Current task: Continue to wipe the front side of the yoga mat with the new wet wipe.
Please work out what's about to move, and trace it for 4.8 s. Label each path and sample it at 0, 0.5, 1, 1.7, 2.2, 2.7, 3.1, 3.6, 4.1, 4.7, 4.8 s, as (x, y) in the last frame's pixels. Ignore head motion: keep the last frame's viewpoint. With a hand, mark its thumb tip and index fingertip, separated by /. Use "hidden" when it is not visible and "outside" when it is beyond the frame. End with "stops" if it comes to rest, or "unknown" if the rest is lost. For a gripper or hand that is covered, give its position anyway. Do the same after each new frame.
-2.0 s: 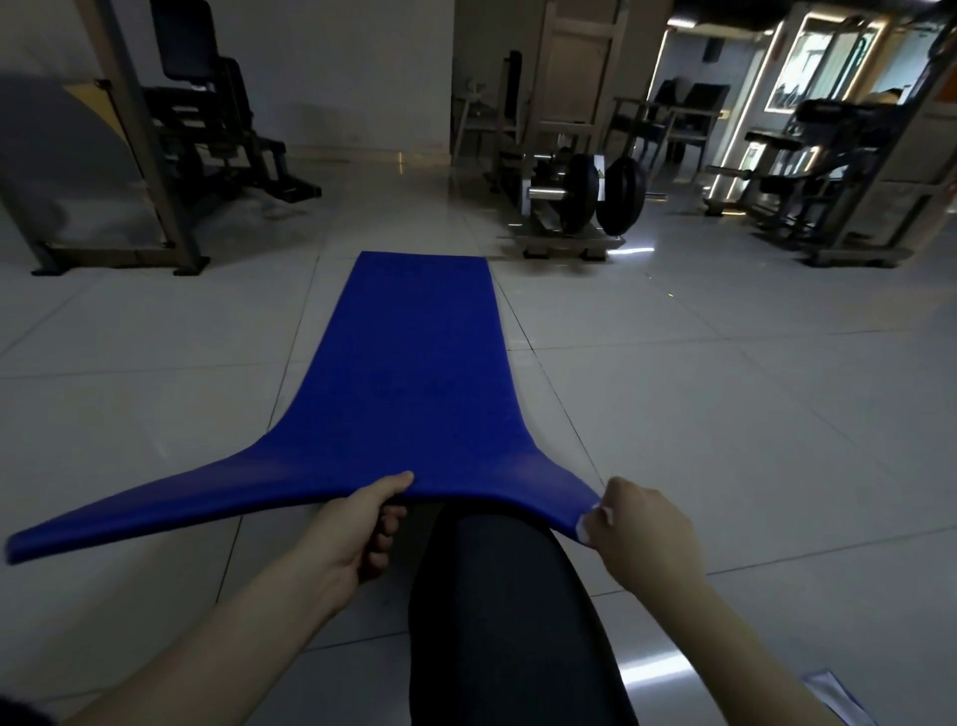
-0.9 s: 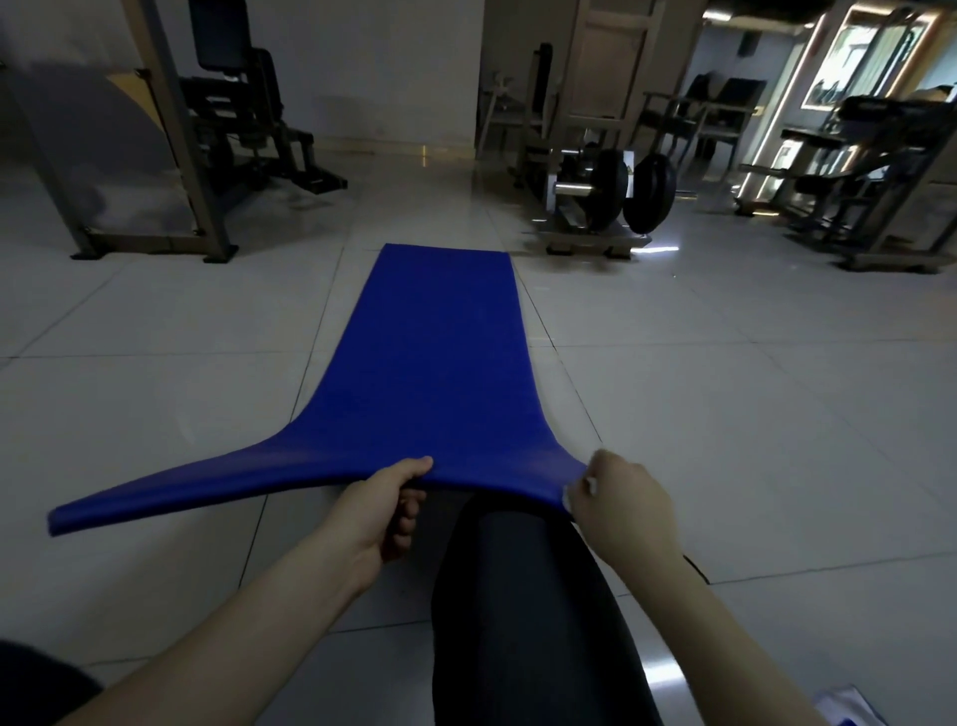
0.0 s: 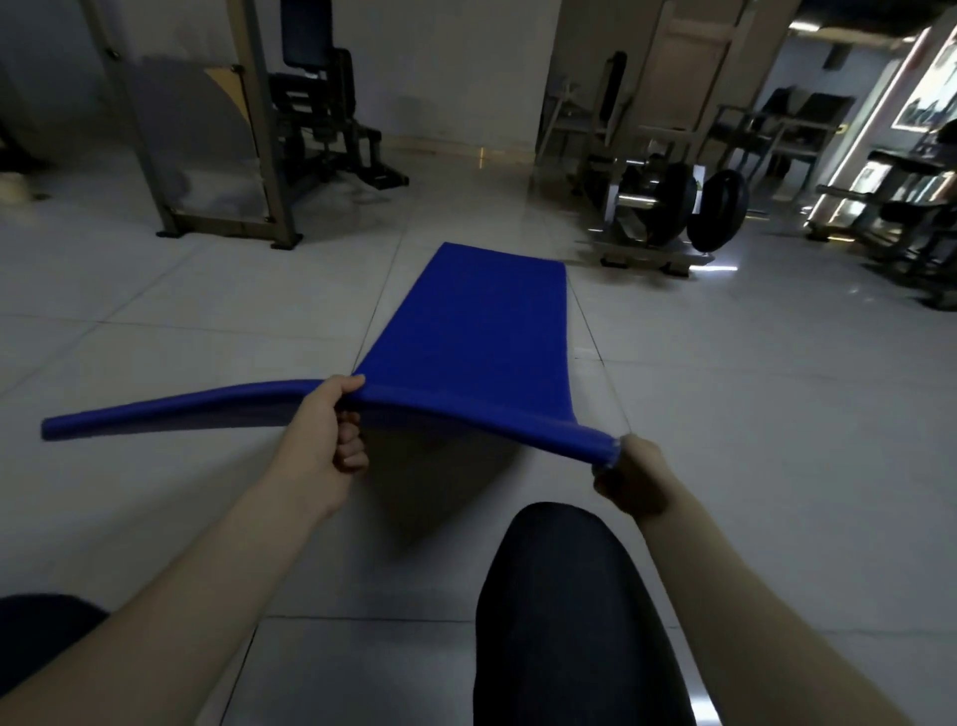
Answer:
blue yoga mat: (473, 344) (432, 353) (451, 347) (492, 390) (594, 376) (607, 399) (588, 420) (596, 374) (673, 418) (582, 445) (580, 447)
crumpled white wet wipe: (613, 452) (505, 459) (537, 441) (600, 404) (745, 375) (558, 432) (508, 487) (609, 408) (594, 469) (486, 548) (461, 541)
left hand: (366, 381)/(345, 414) (243, 362)/(239, 383) (291, 407)/(290, 406) (370, 350)/(383, 349) (467, 292)/(478, 292) (380, 271)/(383, 271) (370, 414)/(364, 400) (406, 393)/(396, 375) (420, 392)/(409, 374) (369, 508)/(358, 505) (370, 519)/(357, 519)
right hand: (609, 456)/(604, 452) (488, 427)/(501, 465) (466, 431)/(466, 441) (589, 391)/(587, 399) (753, 334)/(743, 358) (552, 398)/(552, 427) (509, 470)/(513, 486) (623, 370)/(632, 380) (604, 439)/(600, 443) (491, 509)/(496, 523) (471, 517)/(473, 528)

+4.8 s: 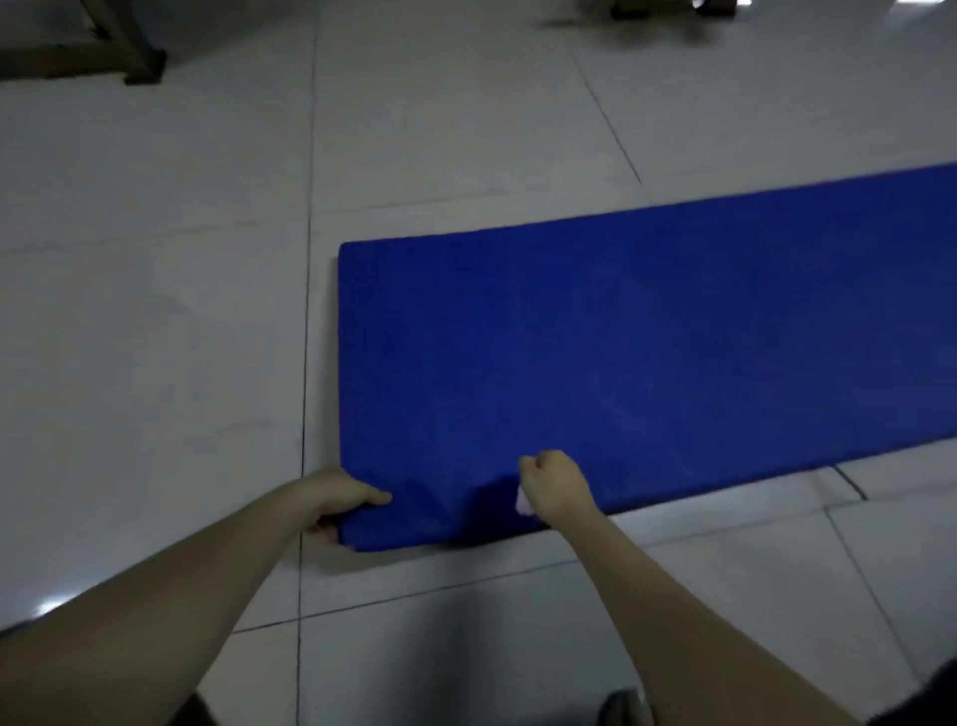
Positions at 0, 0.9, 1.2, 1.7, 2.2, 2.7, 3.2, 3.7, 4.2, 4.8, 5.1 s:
blue yoga mat: (673, 344) (659, 359) (663, 367) (647, 358) (646, 357) (646, 351) (643, 352) (671, 339) (690, 353) (640, 377) (627, 385)
crumpled white wet wipe: (525, 501) (419, 559) (418, 560) (472, 540) (399, 561) (464, 537) (561, 508) (551, 521) (594, 505) (523, 553) (492, 575)
left hand: (396, 499)/(378, 495) (408, 539)/(399, 512) (410, 533)/(396, 506) (401, 539)/(393, 511) (403, 537)/(393, 511) (404, 536)/(394, 506) (401, 531)/(398, 518) (526, 547)/(508, 509) (495, 530)/(506, 525) (482, 580)/(469, 544) (485, 579)/(470, 553)
right hand: (529, 465)/(537, 483) (423, 558)/(427, 550) (427, 550)/(428, 535) (475, 531)/(480, 538) (406, 566)/(413, 564) (468, 530)/(477, 525) (562, 504)/(574, 505) (554, 528)/(550, 530) (595, 495)/(605, 503) (522, 543)/(534, 543) (504, 566)/(508, 565)

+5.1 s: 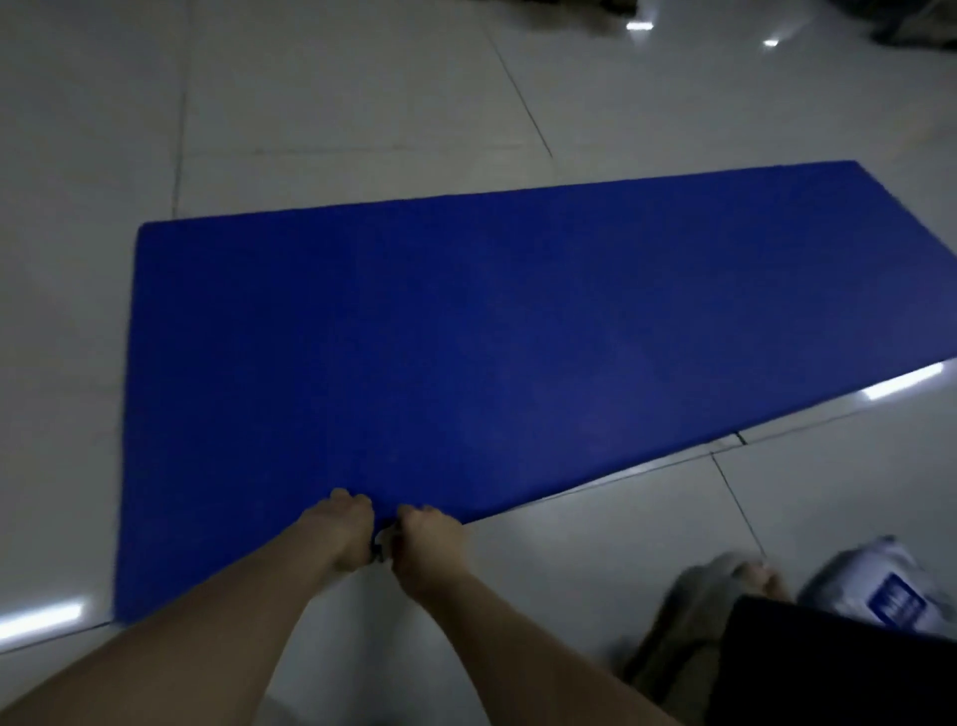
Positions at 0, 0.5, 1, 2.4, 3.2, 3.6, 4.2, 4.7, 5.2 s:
blue yoga mat: (531, 337) (533, 331) (528, 325) (526, 327) (546, 329) (515, 324) (451, 339) stops
crumpled white wet wipe: (384, 540) (521, 488) (415, 514) (533, 476) (548, 459) (495, 466) (473, 480) (446, 495) (428, 504)
left hand: (377, 547)/(363, 522) (373, 538)/(361, 513) (381, 543)/(358, 515) (374, 541)/(361, 514) (463, 521)/(446, 505) (379, 511)/(381, 514) (362, 511)/(325, 492) (362, 508)/(325, 485) (363, 508)/(326, 484)
right hand: (398, 528)/(403, 529) (518, 482)/(529, 490) (423, 529)/(432, 519) (535, 476)/(546, 475) (554, 451)/(565, 463) (498, 458)/(512, 462) (476, 473)/(481, 481) (451, 485)/(459, 493) (428, 498)/(431, 503)

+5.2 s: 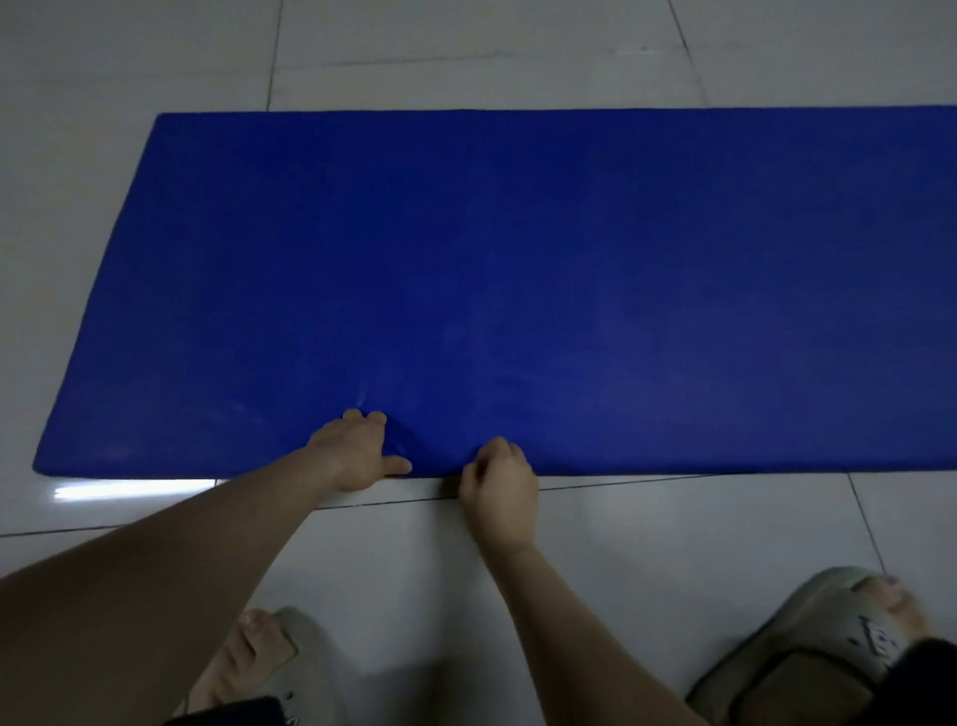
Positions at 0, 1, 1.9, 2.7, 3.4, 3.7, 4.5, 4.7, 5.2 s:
blue yoga mat: (523, 284) (520, 285) (570, 285) (486, 299) stops
crumpled white wet wipe: (477, 469) (491, 465) (654, 454) (434, 475) (455, 475) (601, 464) (571, 468) (457, 480) (521, 462)
left hand: (412, 460)/(381, 429) (411, 460)/(377, 432) (533, 464)/(513, 454) (405, 491)/(378, 468) (413, 486)/(396, 453) (413, 486)/(395, 456) (414, 486)/(395, 454) (413, 486)/(395, 453) (412, 491)/(393, 464)
right hand: (477, 462)/(481, 468) (496, 458)/(501, 470) (658, 440)/(665, 456) (442, 482)/(445, 484) (449, 495)/(457, 496) (607, 453)/(608, 477) (576, 462)/(582, 472) (457, 496)/(469, 497) (524, 468)/(529, 472)

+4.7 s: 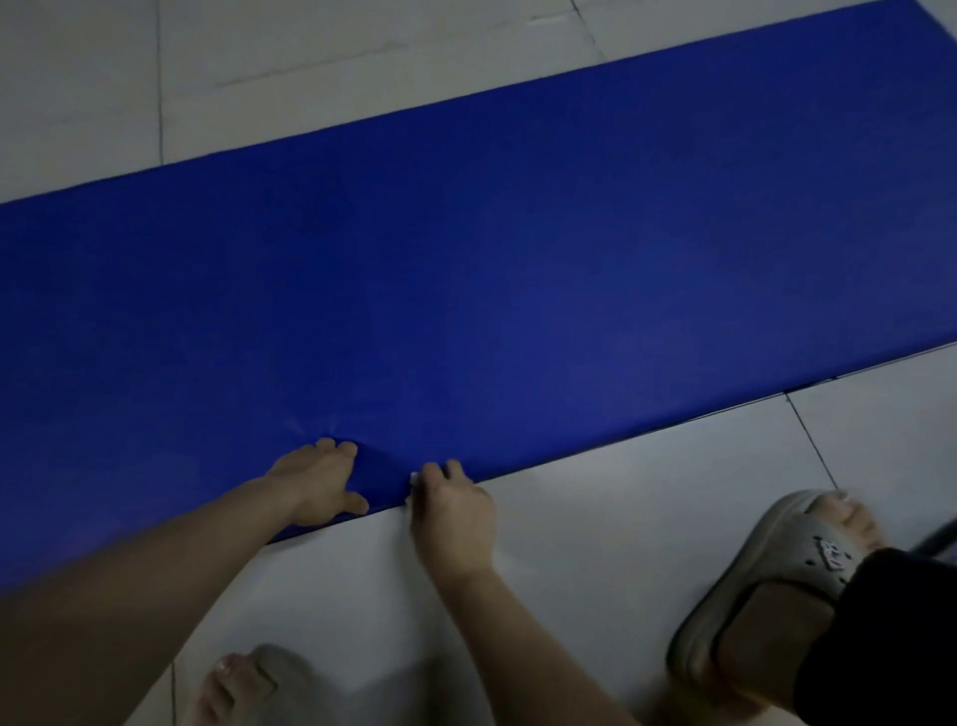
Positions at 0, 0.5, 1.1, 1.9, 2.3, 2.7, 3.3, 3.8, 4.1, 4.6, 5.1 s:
blue yoga mat: (411, 295) (414, 296) (423, 290) (388, 290) stops
crumpled white wet wipe: (413, 484) (474, 453) (606, 406) (449, 451) (456, 442) (577, 419) (560, 418) (416, 459) (503, 443) (407, 459) (517, 424)
left hand: (372, 497)/(349, 469) (371, 503)/(347, 480) (487, 458)/(460, 460) (387, 465)/(369, 466) (386, 464)/(375, 460) (388, 463)/(378, 457) stops
right hand: (416, 499)/(426, 498) (478, 459)/(483, 461) (614, 397)/(616, 412) (449, 447)/(463, 458) (457, 437)/(464, 452) (579, 411)/(588, 432) (560, 414)/(573, 431) (421, 449)/(433, 453) (518, 424)/(528, 443) (413, 456)/(422, 453) (521, 421)/(527, 432)

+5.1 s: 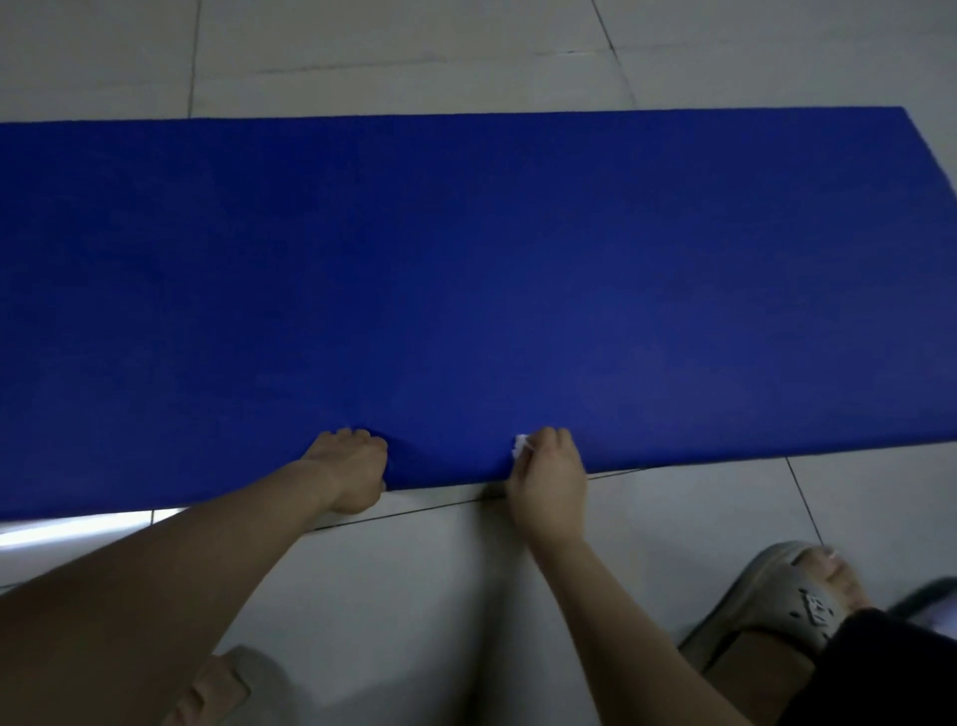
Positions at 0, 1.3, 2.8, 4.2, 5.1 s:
blue yoga mat: (401, 295) (394, 298) (368, 297) stops
crumpled white wet wipe: (520, 446) (518, 452) (523, 446) (534, 445) (419, 473)
left hand: (387, 470)/(380, 458) (397, 479)/(391, 488) (385, 489)/(368, 455) (387, 486)/(366, 452) (389, 486)/(366, 445)
right hand: (525, 443)/(529, 455) (521, 444)/(528, 456) (524, 440)/(528, 453) (535, 442)/(549, 442) (422, 489)/(436, 484)

